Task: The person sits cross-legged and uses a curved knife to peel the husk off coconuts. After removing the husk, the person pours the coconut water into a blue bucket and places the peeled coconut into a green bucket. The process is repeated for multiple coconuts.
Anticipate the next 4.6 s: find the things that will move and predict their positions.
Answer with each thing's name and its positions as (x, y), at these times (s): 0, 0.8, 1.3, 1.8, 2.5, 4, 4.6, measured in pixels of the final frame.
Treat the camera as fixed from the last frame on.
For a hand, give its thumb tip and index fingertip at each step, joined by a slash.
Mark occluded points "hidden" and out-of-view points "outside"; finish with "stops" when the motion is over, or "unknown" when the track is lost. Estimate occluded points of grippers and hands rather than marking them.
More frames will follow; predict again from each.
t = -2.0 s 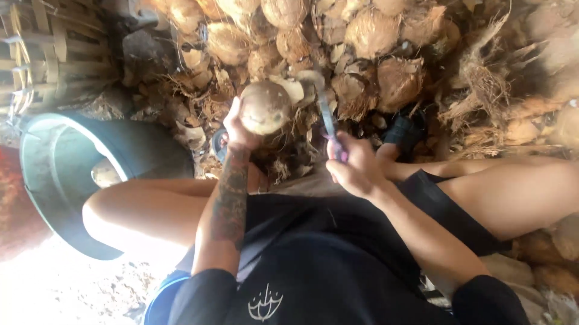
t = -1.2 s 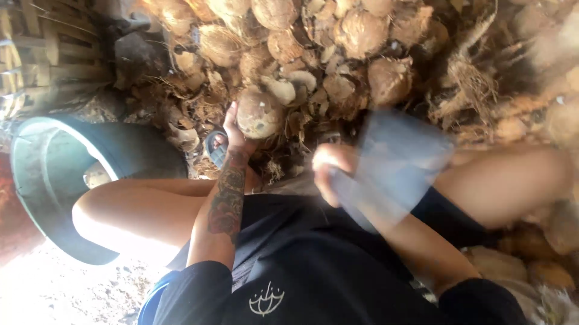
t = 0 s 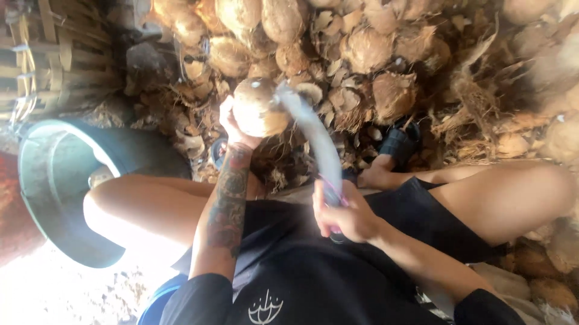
peeled brown coconut: (261, 107) (272, 121) (279, 124) (279, 127) (269, 125) (271, 123) (271, 119)
curved knife with purple handle: (323, 152) (388, 120) (316, 141) (303, 151) (321, 159) (371, 142) (402, 147)
left hand: (235, 82)/(260, 80) (237, 101)/(265, 93) (260, 108)/(284, 99) (263, 110)/(282, 103) (243, 105)/(262, 97) (251, 102)/(271, 100) (246, 101)/(266, 96)
right hand: (317, 216)/(321, 215) (327, 176)/(335, 185) (312, 189)/(316, 193) (317, 190)/(320, 190) (320, 183)/(322, 191) (317, 182)/(324, 190) (318, 188)/(323, 190)

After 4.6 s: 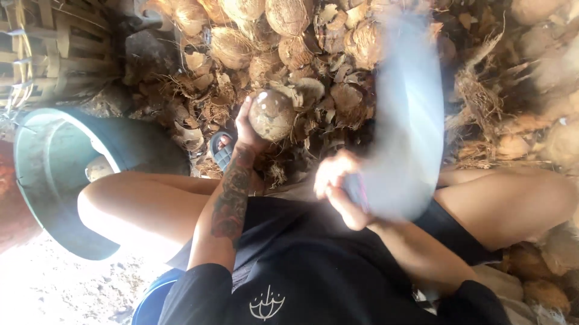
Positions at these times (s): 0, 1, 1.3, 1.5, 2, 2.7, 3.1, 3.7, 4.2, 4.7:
peeled brown coconut: (271, 115) (275, 126) (275, 122) (270, 115) (268, 116) (259, 122) (267, 129) (270, 119) (269, 125) (265, 124)
curved knife with purple handle: (405, 144) (305, 150) (322, 132) (441, 157) (355, 121) (423, 194) (322, 136) (309, 148) (320, 161) (303, 145)
left hand: (247, 96)/(267, 91) (257, 106)/(274, 106) (255, 103)/(272, 101) (246, 101)/(262, 97) (245, 95)/(267, 94) (236, 106)/(260, 106) (239, 101)/(267, 100) (239, 109)/(264, 101) (244, 102)/(264, 96) (247, 106)/(266, 104)
right hand: (319, 185)/(323, 187) (315, 191)/(319, 192) (304, 171)/(306, 173) (322, 183)/(330, 189) (329, 172)/(336, 182) (329, 182)/(340, 190) (319, 178)/(324, 188) (316, 184)/(318, 185) (316, 183)/(322, 194) (321, 177)/(330, 187)

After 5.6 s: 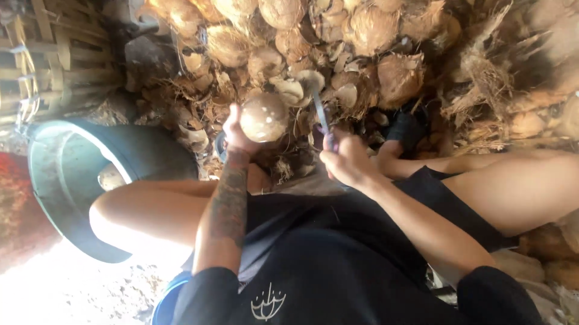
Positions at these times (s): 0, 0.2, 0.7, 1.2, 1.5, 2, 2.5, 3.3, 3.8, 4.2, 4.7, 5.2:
peeled brown coconut: (264, 117) (270, 123) (282, 118) (266, 110) (267, 115) (271, 111) (265, 107) (264, 97) (254, 98) (264, 104) (262, 106) (273, 107)
curved knife with purple handle: (322, 117) (442, 150) (337, 110) (320, 129) (431, 174) (339, 122) (326, 116) (296, 143) (303, 147) (295, 134) (335, 145) (332, 180)
left hand: (238, 101)/(256, 95) (249, 109)/(265, 106) (257, 101)/(276, 101) (231, 100)/(259, 87) (247, 107)/(262, 100) (244, 104)/(264, 96) (228, 86)/(260, 78) (239, 96)/(253, 70) (234, 91)/(247, 73) (237, 100)/(254, 86) (237, 100)/(254, 88) (251, 90)/(269, 82)
right hand: (325, 160)/(329, 169) (330, 161)/(336, 168) (324, 170)/(334, 174) (318, 165)/(322, 162) (328, 167)/(338, 170) (313, 173)/(314, 172) (320, 161)/(327, 172) (301, 184)/(301, 182) (302, 191)/(311, 199) (308, 172)/(313, 178) (309, 165)/(311, 162) (320, 168)/(326, 179)

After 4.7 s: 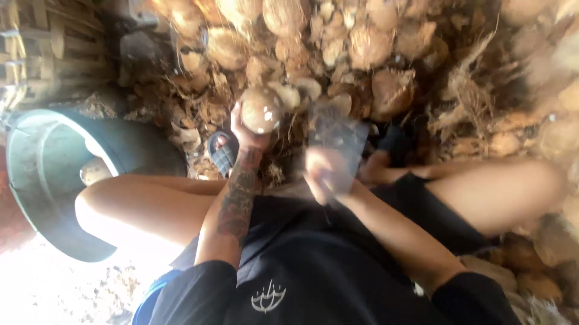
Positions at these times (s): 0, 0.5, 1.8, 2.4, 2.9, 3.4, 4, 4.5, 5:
peeled brown coconut: (260, 110) (271, 111) (283, 128) (282, 126) (277, 126) (276, 131) (273, 139) (211, 69) (34, 150)
curved knife with purple handle: (337, 149) (334, 182) (305, 169) (297, 157) (291, 168) (310, 138) (330, 31) (313, 41) hidden
left hand: (235, 103)/(252, 92) (251, 93)/(268, 87) (270, 107)/(287, 110) (265, 108)/(280, 103) (261, 106)/(280, 110) (266, 108)/(284, 100) (256, 124)/(274, 122) (177, 59)/(205, 53) (44, 206)/(54, 201)
right hand: (306, 170)/(308, 167) (317, 172)/(323, 183) (316, 185)/(312, 155) (316, 169)/(319, 160) (319, 178)/(310, 163) (325, 159)/(328, 157) (337, 63)/(339, 39) (196, 87)/(203, 65) (30, 170)/(47, 163)

